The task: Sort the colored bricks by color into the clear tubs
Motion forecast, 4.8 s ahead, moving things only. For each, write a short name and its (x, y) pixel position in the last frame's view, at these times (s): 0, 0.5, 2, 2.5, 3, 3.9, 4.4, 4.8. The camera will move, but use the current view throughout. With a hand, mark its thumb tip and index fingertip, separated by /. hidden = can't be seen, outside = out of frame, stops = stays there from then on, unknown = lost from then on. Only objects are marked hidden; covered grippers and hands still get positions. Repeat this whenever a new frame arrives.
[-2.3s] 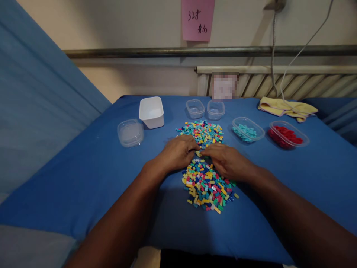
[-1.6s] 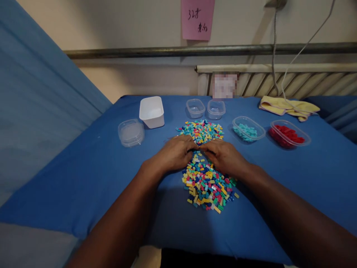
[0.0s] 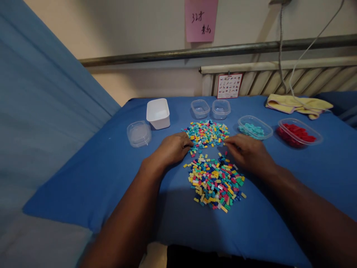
left hand: (188, 147)/(193, 150) (190, 149)/(192, 152) (189, 150)/(192, 150) (189, 151)/(192, 150) (189, 152)/(192, 151) (191, 148)/(196, 145) (194, 146)/(199, 144) (198, 143)/(202, 141)
right hand: (229, 144)/(224, 143) (203, 158)/(199, 159) (203, 150)/(197, 150) (204, 151)/(202, 154) (205, 152)/(202, 155) (230, 151)/(229, 151) (237, 140)/(233, 138) (245, 133)/(240, 133)

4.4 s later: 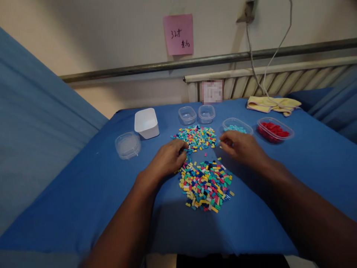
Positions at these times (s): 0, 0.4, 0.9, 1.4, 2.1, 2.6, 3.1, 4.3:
large pile of mixed colored bricks: (205, 185) (205, 185) (205, 185) (205, 185) (202, 192) (207, 188) stops
left hand: (184, 153)/(189, 150) (188, 150)/(192, 148) (223, 121)/(227, 117) (180, 147)/(180, 147) (198, 189)/(187, 169) (197, 146)/(191, 135) (212, 150)/(214, 137) (192, 156)/(195, 151)
right hand: (223, 143)/(220, 142) (229, 136)/(225, 136) (213, 147)/(213, 150) (215, 144)/(214, 148) (203, 187)/(190, 174) (210, 155)/(207, 142) (210, 148)/(207, 137) (212, 159)/(203, 158)

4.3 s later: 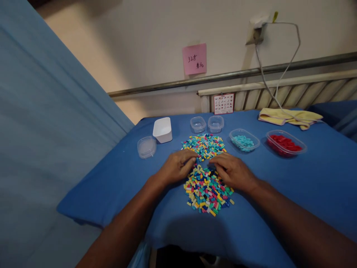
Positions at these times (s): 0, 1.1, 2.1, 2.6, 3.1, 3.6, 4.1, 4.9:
left hand: (196, 160)/(201, 156) (195, 158)/(199, 159) (195, 161)/(202, 158) (199, 162)/(203, 161) (198, 162)/(200, 163) (201, 155)/(201, 158) (206, 155)/(207, 156) (209, 158)/(208, 160)
right hand: (216, 165)/(207, 163) (216, 159)/(212, 158) (217, 160)/(216, 160) (218, 156)/(215, 156) (219, 162)/(214, 160) (230, 144)/(229, 143) (207, 162)/(201, 154) (209, 160)/(205, 157)

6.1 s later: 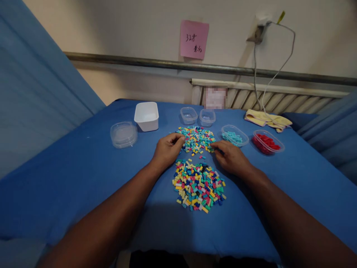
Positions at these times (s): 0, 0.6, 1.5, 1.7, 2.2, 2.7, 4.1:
right hand: (217, 151)/(210, 146) (219, 171)/(214, 172) (218, 153)/(209, 155) (221, 151)/(213, 151) (216, 154)/(212, 155) (213, 152)/(206, 149) (208, 153)/(206, 157)

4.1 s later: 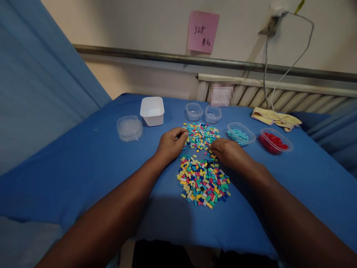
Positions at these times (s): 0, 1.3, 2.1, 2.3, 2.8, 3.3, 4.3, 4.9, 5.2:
left hand: (187, 134)/(189, 135) (193, 150)/(206, 147) (193, 151)/(205, 149) (194, 153)/(206, 151) (194, 154)/(205, 155) (177, 130)/(182, 126) (190, 146)/(201, 142) (183, 147)/(196, 144) (180, 144)/(193, 141)
right hand: (212, 149)/(210, 154) (217, 149)/(204, 142) (219, 149)/(207, 144) (218, 151)/(205, 146) (221, 155)/(210, 152) (213, 148)/(210, 148) (242, 129)/(238, 127) (211, 151)/(200, 144) (211, 151)/(201, 146)

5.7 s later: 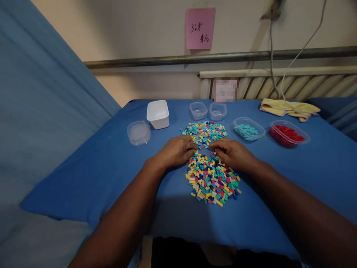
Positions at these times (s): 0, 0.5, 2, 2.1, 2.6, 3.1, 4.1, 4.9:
left hand: (195, 151)/(198, 154) (192, 152)/(196, 152) (202, 142)/(202, 140) (203, 144)/(201, 142) (203, 147)/(206, 147) (204, 145)/(206, 147) (183, 134)/(183, 134) (182, 147)/(185, 147)
right hand: (215, 151)/(208, 150) (215, 152)/(211, 153) (229, 130)/(226, 127) (242, 125)/(238, 121) (217, 142)/(211, 141) (210, 149)/(203, 142) (244, 123)/(240, 121) (211, 151)/(208, 152)

